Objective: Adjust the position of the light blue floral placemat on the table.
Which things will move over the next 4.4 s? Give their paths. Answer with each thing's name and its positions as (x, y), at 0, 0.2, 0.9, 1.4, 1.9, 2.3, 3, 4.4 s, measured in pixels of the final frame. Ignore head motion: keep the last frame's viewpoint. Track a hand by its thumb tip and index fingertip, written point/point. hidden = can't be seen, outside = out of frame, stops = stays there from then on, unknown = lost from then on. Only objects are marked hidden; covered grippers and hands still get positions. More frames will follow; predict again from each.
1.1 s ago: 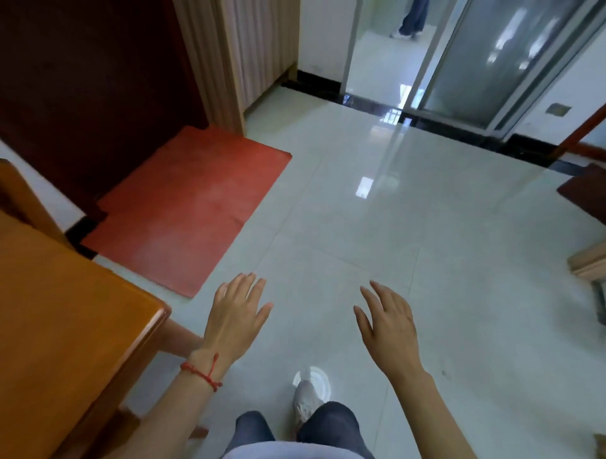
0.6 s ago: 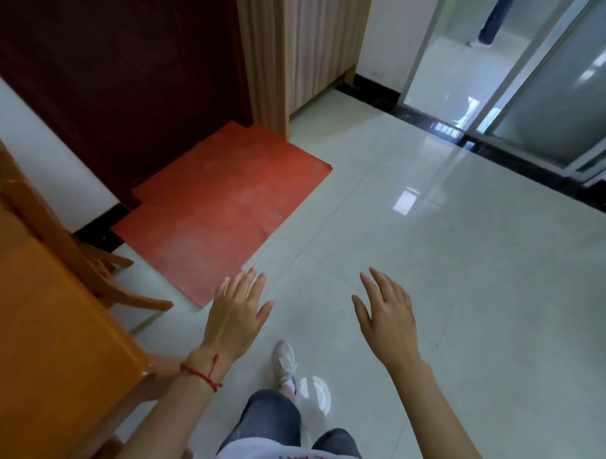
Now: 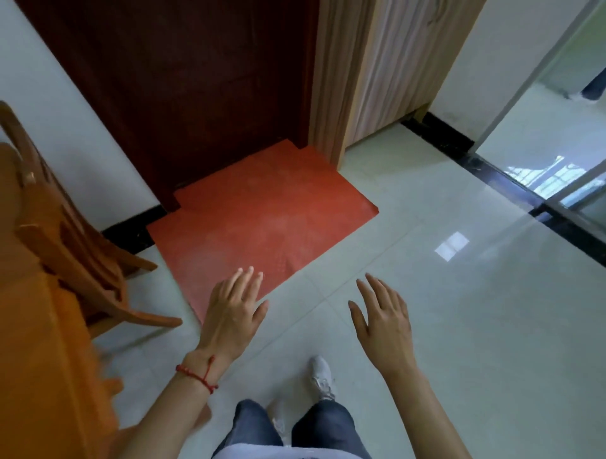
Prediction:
left hand: (266, 291)/(253, 282) (264, 260)/(249, 263) (178, 224)/(169, 240) (105, 176)/(101, 195) (64, 129)/(62, 151) (12, 122)/(8, 153) outside outside
right hand: (354, 298)/(361, 281) (342, 255)/(345, 244) (250, 195)/(245, 188) (172, 152)/(168, 143) (114, 103)/(113, 103) (64, 94)/(57, 92) outside outside

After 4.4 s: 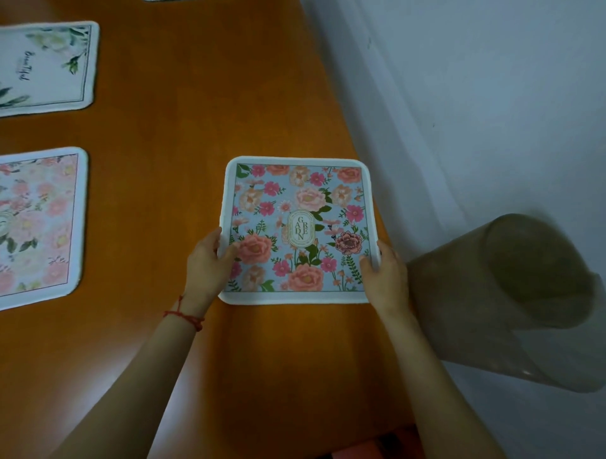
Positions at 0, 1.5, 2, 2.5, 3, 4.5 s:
light blue floral placemat: (299, 228) (256, 268) (242, 308) (261, 313) stops
left hand: (238, 240)/(232, 235) (167, 282)/(164, 281) (142, 345)/(141, 340) (164, 346)/(161, 338) (166, 349)/(160, 340) (158, 349)/(151, 339)
right hand: (362, 254)/(369, 246) (334, 266)/(338, 261) (324, 303)/(328, 295) (342, 319)/(346, 310) (341, 317)/(344, 308) (336, 317)/(339, 307)

